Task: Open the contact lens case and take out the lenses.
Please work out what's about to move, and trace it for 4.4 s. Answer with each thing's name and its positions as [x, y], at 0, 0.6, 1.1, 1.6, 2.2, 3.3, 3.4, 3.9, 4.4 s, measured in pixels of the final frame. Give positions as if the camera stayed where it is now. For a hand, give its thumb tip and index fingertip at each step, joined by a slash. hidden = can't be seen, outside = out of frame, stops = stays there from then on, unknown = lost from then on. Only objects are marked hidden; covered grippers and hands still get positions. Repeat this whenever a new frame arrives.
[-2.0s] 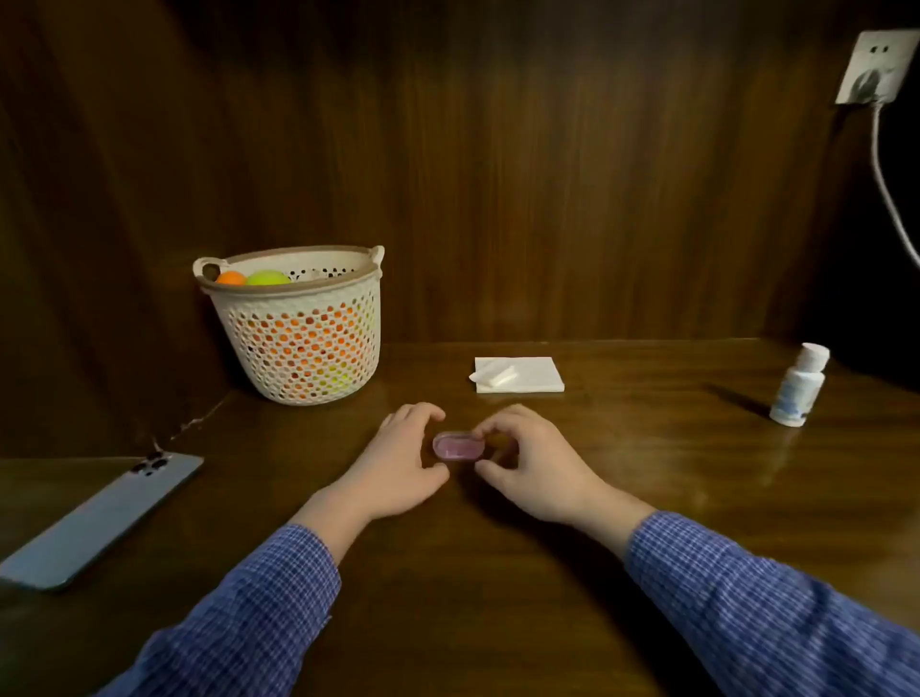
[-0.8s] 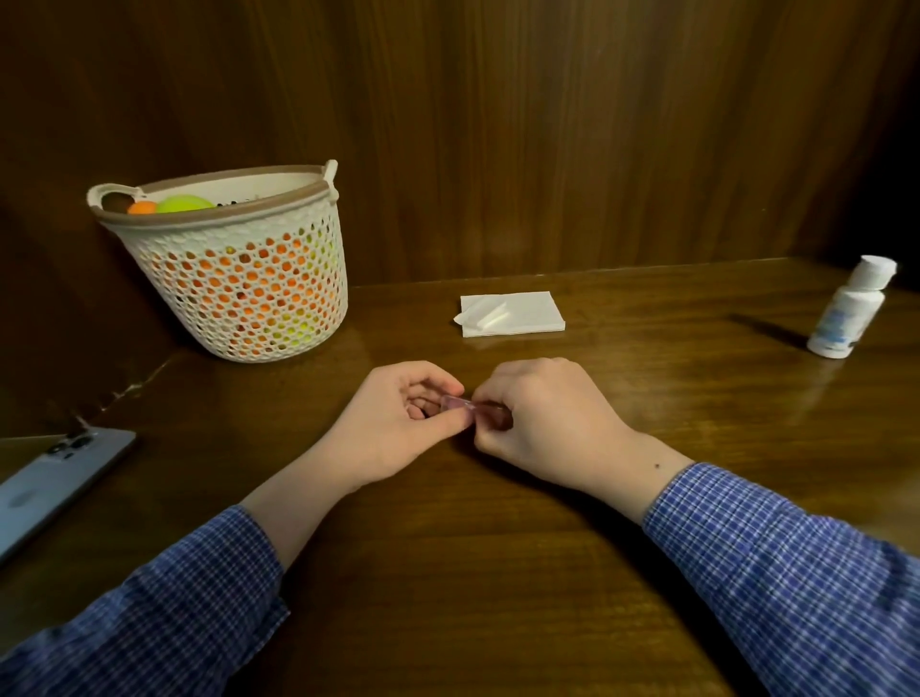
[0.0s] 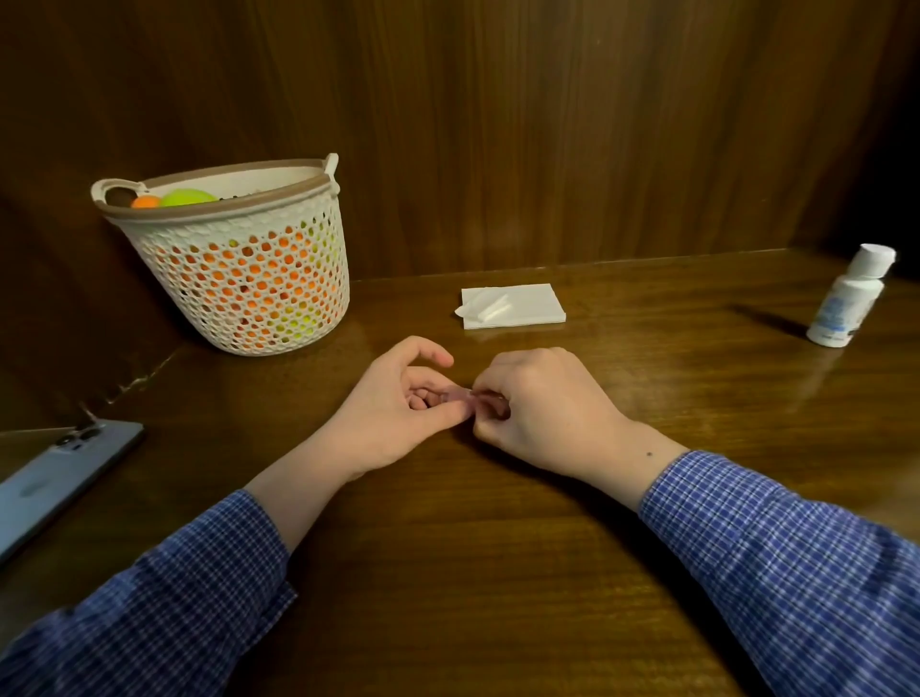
clear oval plastic box: [463, 401] [480, 404] [471, 396] [475, 389] [455, 391] [424, 376] stops
clear two-well contact lens case: hidden [479, 426] [475, 415] [472, 414] [489, 405] [491, 418] [499, 423] [547, 437] [545, 445]
pink lens case cap: hidden [494, 425] [486, 413] [485, 412] [501, 397] [503, 416] [511, 419] [562, 431] [559, 439]
pink lens case cap: hidden [464, 418] [461, 412] [458, 411] [475, 409] [476, 415] [486, 420] [530, 433] hidden
left hand: [468, 408]/[455, 364] [467, 438]/[469, 368] [471, 432]/[461, 360] [474, 431]/[470, 380] [456, 411]/[454, 386] [441, 368]/[440, 361] [488, 406]/[488, 402] [540, 438]/[556, 423] [542, 458]/[553, 440]
right hand: [463, 401]/[470, 407] [501, 359]/[500, 369] [480, 404]/[477, 393] [479, 409]/[484, 404] [492, 397]/[495, 391] [491, 409]/[492, 407] [498, 412]/[498, 411] [539, 446]/[553, 433] [539, 457]/[546, 448]

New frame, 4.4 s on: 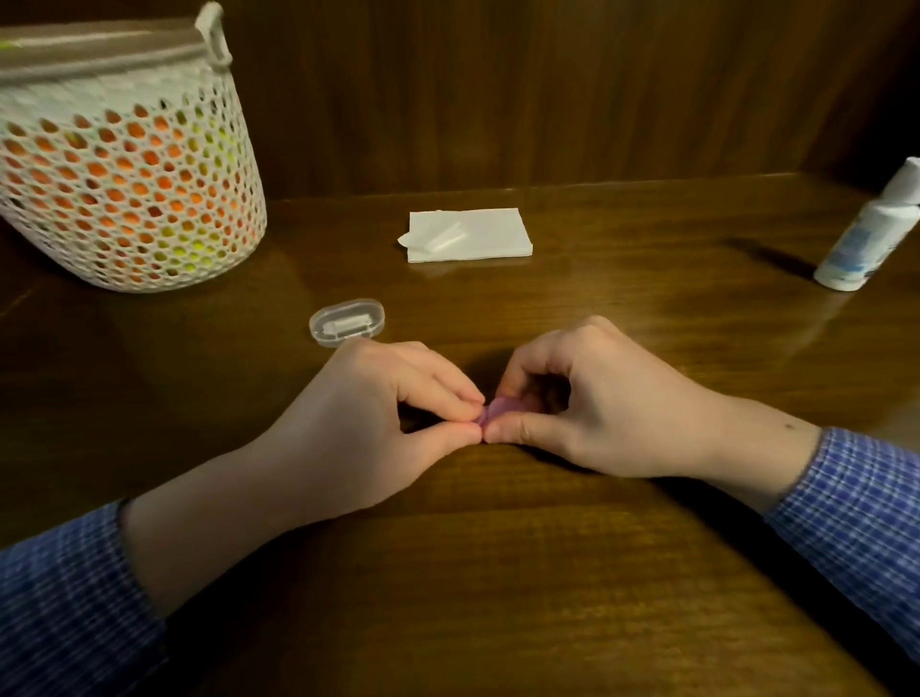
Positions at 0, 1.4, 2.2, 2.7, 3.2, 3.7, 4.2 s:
right hand: [477, 433]/[491, 418] [476, 428]/[474, 408] [495, 441]/[506, 428] [491, 429]/[482, 383] [497, 429]/[476, 365] [494, 428]/[481, 369] [499, 436]/[479, 363]

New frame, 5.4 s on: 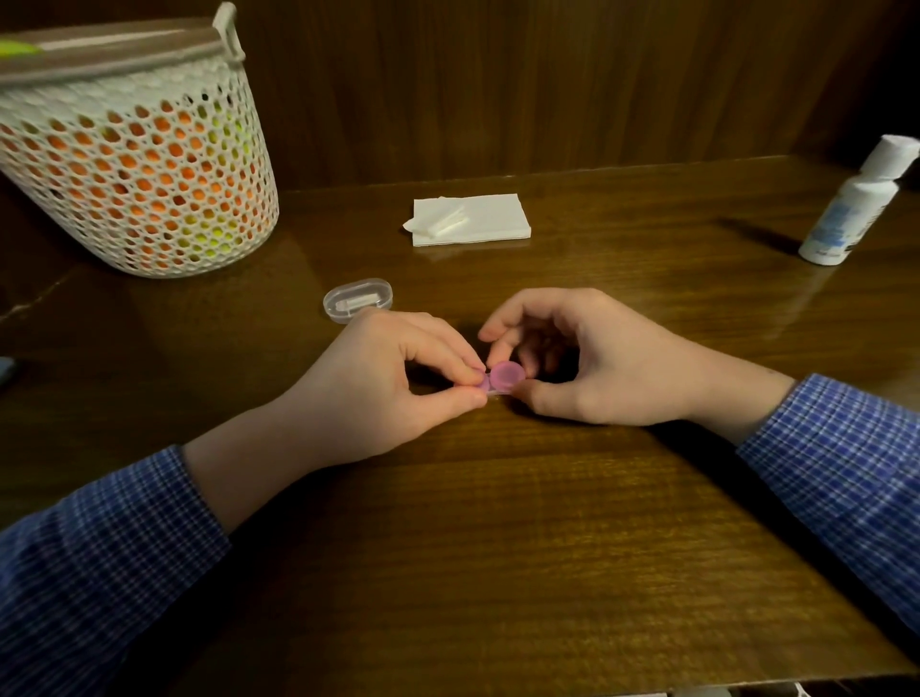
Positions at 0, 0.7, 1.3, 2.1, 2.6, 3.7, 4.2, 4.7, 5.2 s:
pink lens case cap: [506, 377] [507, 376] [506, 377] [507, 375] [516, 351] [535, 304] stops
pink lens case cap: hidden hidden hidden hidden [480, 384] [472, 382] [472, 379] [481, 386] [499, 384]
left hand: [481, 396]/[494, 379] [479, 396]/[492, 379] [480, 396]/[492, 379] [480, 395]/[492, 380] [480, 395]/[491, 378] [483, 393]/[492, 377] [480, 388]/[495, 319] [460, 387]/[469, 337] [486, 386]/[478, 300]
right hand: [512, 395]/[481, 338] [499, 393]/[484, 337] [502, 392]/[487, 350] [498, 394]/[484, 349] [516, 364]/[494, 324] [526, 311]/[531, 268] [507, 391]/[491, 310] [503, 374]/[490, 305] [480, 409]/[470, 310]

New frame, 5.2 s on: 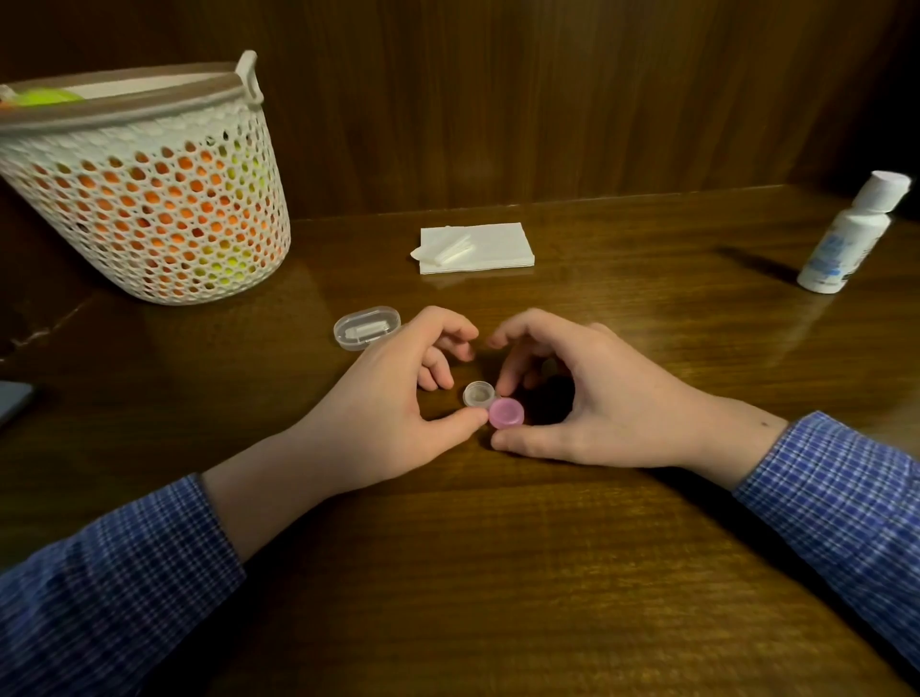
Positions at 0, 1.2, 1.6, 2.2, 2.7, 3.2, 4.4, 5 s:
left hand: [493, 414]/[485, 330] [490, 417]/[492, 365] [491, 417]/[487, 367] [490, 419]/[488, 367] [490, 422]/[489, 369] [492, 422]/[490, 366] [494, 425]/[489, 374] [494, 425]/[490, 376]
right hand: [488, 438]/[477, 340] [494, 420]/[491, 402] [493, 427]/[486, 392] [504, 421]/[488, 368] [504, 422]/[487, 369] [499, 421]/[487, 360] [492, 423]/[481, 354] [501, 421]/[480, 352]

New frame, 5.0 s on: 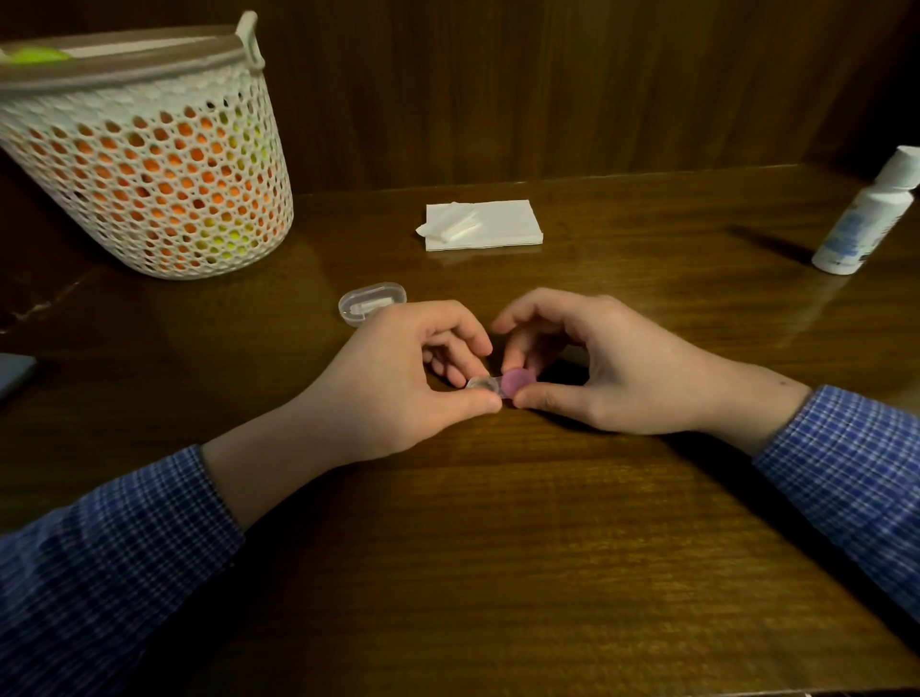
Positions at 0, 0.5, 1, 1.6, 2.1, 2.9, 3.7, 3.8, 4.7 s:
pink lens case cap: [517, 382] [517, 383] [518, 382] [518, 380] [520, 381] [576, 275] [516, 319] [516, 317] hidden
right hand: [509, 398]/[488, 328] [516, 395]/[490, 331] [517, 397]/[490, 336] [521, 401]/[515, 373] [521, 397]/[512, 377] [568, 287]/[571, 265] [508, 321]/[504, 285] [508, 320]/[504, 286] [511, 400]/[488, 319]

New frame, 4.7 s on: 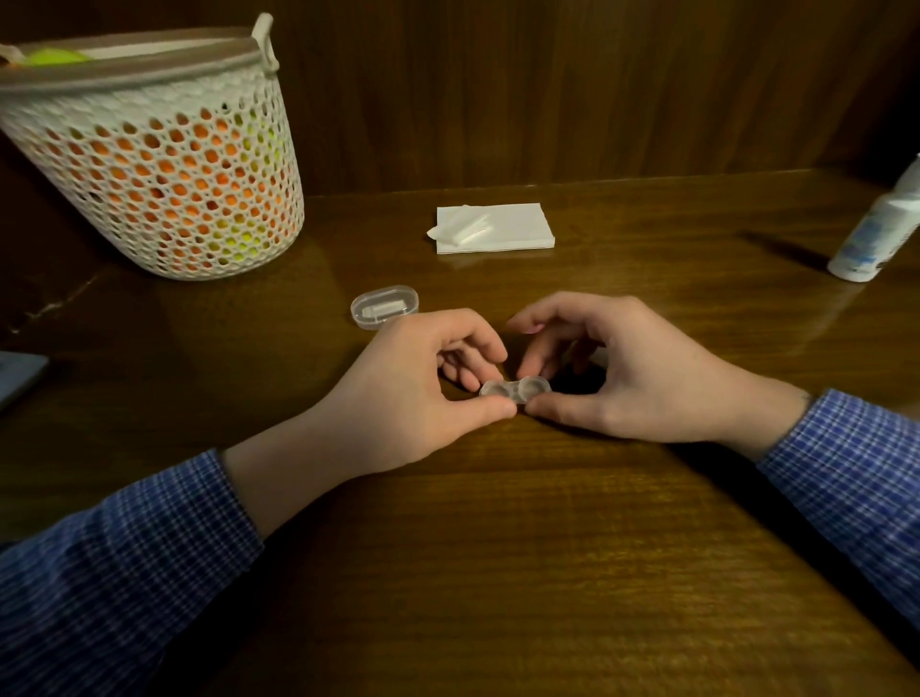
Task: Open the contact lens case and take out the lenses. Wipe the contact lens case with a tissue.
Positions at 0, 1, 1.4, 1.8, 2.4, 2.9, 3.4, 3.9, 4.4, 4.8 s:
clear two-well contact lens case: [516, 391] hidden hidden hidden outside outside outside [291, 425] [525, 381] [508, 387]

